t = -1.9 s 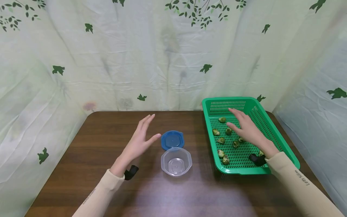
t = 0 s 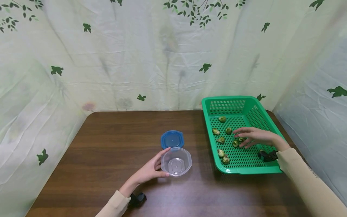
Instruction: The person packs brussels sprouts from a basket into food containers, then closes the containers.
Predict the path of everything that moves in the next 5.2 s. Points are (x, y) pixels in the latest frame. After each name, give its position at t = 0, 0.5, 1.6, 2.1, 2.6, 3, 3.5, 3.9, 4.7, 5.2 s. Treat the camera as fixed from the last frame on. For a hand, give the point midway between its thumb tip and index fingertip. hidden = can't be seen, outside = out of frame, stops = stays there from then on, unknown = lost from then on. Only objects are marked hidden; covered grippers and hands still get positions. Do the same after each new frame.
green brussels sprout: (235, 143) (236, 144) (233, 136) (227, 133) (214, 136) (205, 138) (197, 143) (190, 148) (178, 156) (173, 160)
right hand: (231, 134) (228, 138) (226, 132) (222, 131) (209, 133) (200, 135) (191, 141) (184, 146) (173, 153) (168, 157)

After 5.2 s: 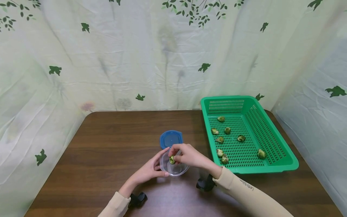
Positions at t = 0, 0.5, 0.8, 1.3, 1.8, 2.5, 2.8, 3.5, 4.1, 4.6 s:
right hand: (167, 157) (166, 159) (168, 157) (173, 153) (182, 146) (198, 137) (205, 133) (215, 129) (218, 128) (217, 132)

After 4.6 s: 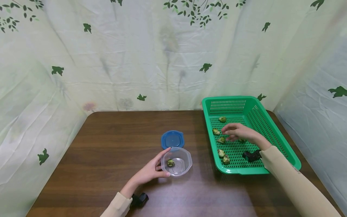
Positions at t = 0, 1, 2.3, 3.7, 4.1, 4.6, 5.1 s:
yellow-green brussels sprout: (221, 140) (221, 139) (222, 133) (198, 142) (189, 145) (182, 149) (178, 153)
right hand: (219, 132) (216, 137) (217, 132) (193, 140) (184, 143) (177, 147) (172, 151)

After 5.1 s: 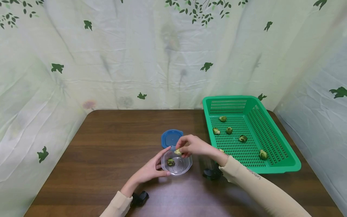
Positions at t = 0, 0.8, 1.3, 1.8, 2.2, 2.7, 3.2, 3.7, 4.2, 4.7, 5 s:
yellow-green brussels sprout: (178, 152) (181, 161) stops
right hand: (173, 150) (174, 151) (182, 146) (189, 139) (198, 134) (209, 131) (217, 133) (219, 140) (216, 147) (215, 150) (215, 146)

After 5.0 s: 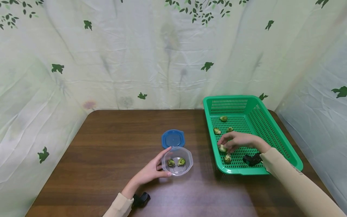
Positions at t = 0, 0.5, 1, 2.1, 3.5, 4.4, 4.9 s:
pale green brussels sprout: (222, 148) (224, 141) (226, 138) (214, 136) (187, 155) (178, 162) (178, 164)
right hand: (216, 146) (217, 140) (218, 135) (208, 134) (179, 152) (171, 161) (171, 163)

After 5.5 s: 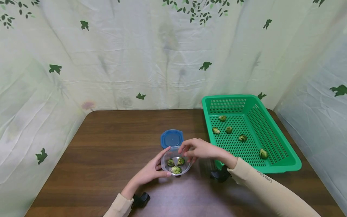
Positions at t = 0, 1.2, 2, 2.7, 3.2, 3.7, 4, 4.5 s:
mottled green brussels sprout: (228, 156) (228, 156) (228, 156) (228, 156) (228, 156) (227, 155) (226, 151) (225, 147)
right hand: (177, 155) (206, 137) (219, 138) (223, 147) (223, 151) (221, 151) (222, 147) (221, 144)

